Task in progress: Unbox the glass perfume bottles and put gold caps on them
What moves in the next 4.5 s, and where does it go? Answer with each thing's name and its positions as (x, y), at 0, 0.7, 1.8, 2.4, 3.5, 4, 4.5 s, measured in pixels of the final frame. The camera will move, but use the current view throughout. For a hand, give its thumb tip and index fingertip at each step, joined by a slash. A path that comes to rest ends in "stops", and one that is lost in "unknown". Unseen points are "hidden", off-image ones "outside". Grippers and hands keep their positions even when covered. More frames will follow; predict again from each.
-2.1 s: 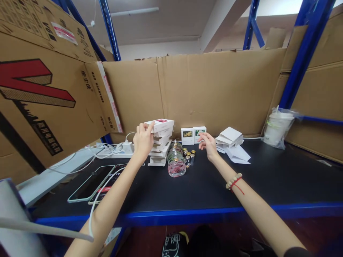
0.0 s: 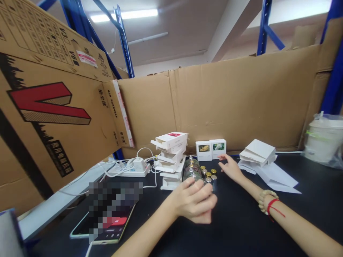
white perfume box with green picture: (219, 148) (219, 150) (220, 151) (226, 163) (225, 164) stops
left hand: (211, 208)/(213, 199) (223, 211)/(224, 210) (215, 202)/(213, 203) (191, 181)/(194, 184) (210, 198)/(211, 201) stops
right hand: (220, 164)/(218, 159) (218, 159)/(224, 147) (219, 156)/(223, 154) (223, 160)/(229, 151) (225, 158)/(222, 152) (217, 161)/(219, 152) (219, 162)/(219, 153)

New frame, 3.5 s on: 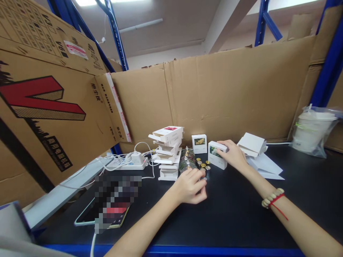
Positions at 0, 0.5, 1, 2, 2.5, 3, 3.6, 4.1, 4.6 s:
white perfume box with green picture: (218, 155) (216, 155) (216, 155) (217, 157) (222, 155) (207, 175) (197, 194) (194, 194) (198, 190)
left hand: (202, 185)/(203, 187) (202, 185)/(203, 187) (204, 183)/(204, 187) (202, 183)/(197, 190) (202, 184)/(193, 192) (210, 197)/(199, 174) (202, 202)/(199, 169) (199, 194)/(197, 169) (201, 191)/(195, 164)
right hand: (218, 150)/(215, 144) (210, 152)/(212, 144) (212, 154)/(212, 145) (211, 156)/(216, 147) (212, 151)/(227, 142) (200, 184)/(206, 156) (195, 194)/(190, 163) (192, 182)/(189, 160) (195, 182)/(192, 163)

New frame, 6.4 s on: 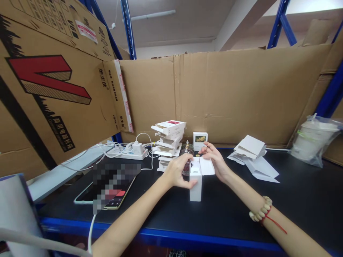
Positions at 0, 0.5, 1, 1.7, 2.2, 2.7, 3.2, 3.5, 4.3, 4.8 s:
white perfume box with green picture: (196, 180) (196, 181) (194, 183) (193, 181) (194, 181) (194, 183) (197, 182) (195, 186) (182, 193) (178, 193)
left hand: (197, 181)/(194, 162) (197, 179)/(192, 163) (196, 180)/(193, 161) (194, 175)/(191, 160) (199, 174)/(196, 176) (204, 179)/(194, 155) (208, 179)/(199, 152) (206, 181)/(203, 150) (201, 189)/(205, 160) (195, 188)/(200, 159)
right hand: (203, 155)/(203, 144) (202, 162)/(198, 163) (200, 158)/(193, 163) (195, 160)/(194, 158) (201, 157)/(193, 163) (194, 164)/(193, 166) (197, 161)/(201, 168) (194, 168)/(191, 166) (190, 182)/(188, 182) (184, 182)/(182, 181)

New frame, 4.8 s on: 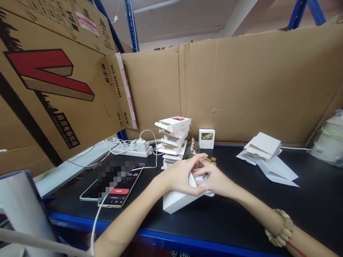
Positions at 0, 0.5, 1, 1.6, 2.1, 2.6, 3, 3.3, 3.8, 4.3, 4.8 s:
white perfume box with green picture: (183, 194) (180, 188) (182, 189) (182, 182) (181, 169) stops
gold bottle cap: hidden hidden (207, 149) (215, 151) (221, 161) (221, 161) (220, 160) (217, 158) (215, 154) stops
small clear plastic piece: hidden hidden hidden (229, 196) (229, 196) hidden hidden hidden hidden hidden (218, 177)
left hand: (203, 190)/(208, 158) (200, 180)/(195, 146) (201, 182)/(194, 162) (198, 172)/(188, 156) (193, 164)/(182, 150) (195, 166)/(184, 152) (195, 167)/(184, 153) (195, 167)/(185, 152) (195, 167)/(185, 152) (194, 168)/(187, 150) (194, 168)/(188, 148)
right hand: (190, 183)/(188, 182) (197, 166)/(194, 170) (205, 147)/(201, 153) (213, 151)/(212, 152) (221, 165)/(220, 161) (228, 182)/(228, 179) (230, 172)/(220, 170) (225, 169)/(217, 165) (223, 170)/(217, 158) (220, 177)/(215, 164) (222, 179)/(220, 179)

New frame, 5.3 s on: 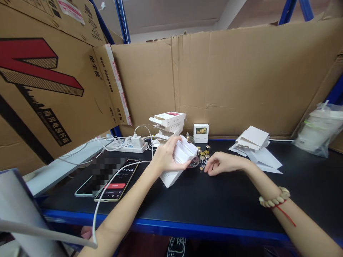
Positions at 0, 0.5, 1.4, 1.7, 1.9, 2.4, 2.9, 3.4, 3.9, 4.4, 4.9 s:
white perfume box with green picture: (177, 163) (177, 163) (186, 173) (186, 172) (187, 171) (191, 175) (189, 176) (186, 179) (182, 178) (179, 176) (178, 177)
left hand: (187, 160)/(182, 142) (188, 162)/(183, 143) (203, 180)/(199, 156) (202, 179)/(200, 156) (203, 178)/(201, 155) (207, 184)/(204, 161) (205, 182)/(201, 158) (203, 183)/(198, 161) (196, 178)/(194, 157) (193, 174)/(193, 152) (191, 174)/(190, 151)
right hand: (210, 175)/(204, 175) (206, 176)/(200, 173) (192, 165)/(188, 166) (193, 165)/(187, 163) (193, 165)/(185, 158) (194, 159)/(189, 162) (193, 164)/(188, 163) (194, 169)/(190, 169) (193, 165)/(188, 166) (196, 159)/(191, 162) (199, 152)/(196, 155)

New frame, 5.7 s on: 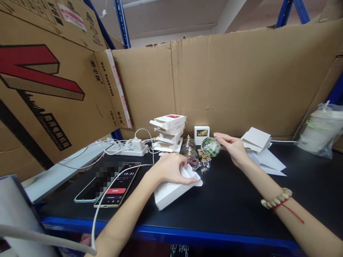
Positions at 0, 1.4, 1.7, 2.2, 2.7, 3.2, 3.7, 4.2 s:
white perfume box with green picture: (175, 188) (164, 191) (164, 190) (165, 190) (164, 191) (164, 191) (164, 187) (168, 165)
glass perfume bottle with green pattern: (211, 147) (194, 173) (193, 169) (191, 166) stops
left hand: (195, 182)/(182, 171) (173, 200)/(180, 179) (174, 200)/(180, 179) (175, 200)/(180, 178) (176, 198)/(179, 167) (179, 199)/(178, 167) (173, 205)/(176, 169) (174, 158)/(173, 139)
right hand: (213, 136)/(211, 137) (192, 171)/(189, 164) (191, 166)/(188, 159) (190, 164)/(188, 159) (191, 171)/(188, 157) (191, 170)/(188, 159) (191, 170)/(190, 161) (191, 165)/(191, 158)

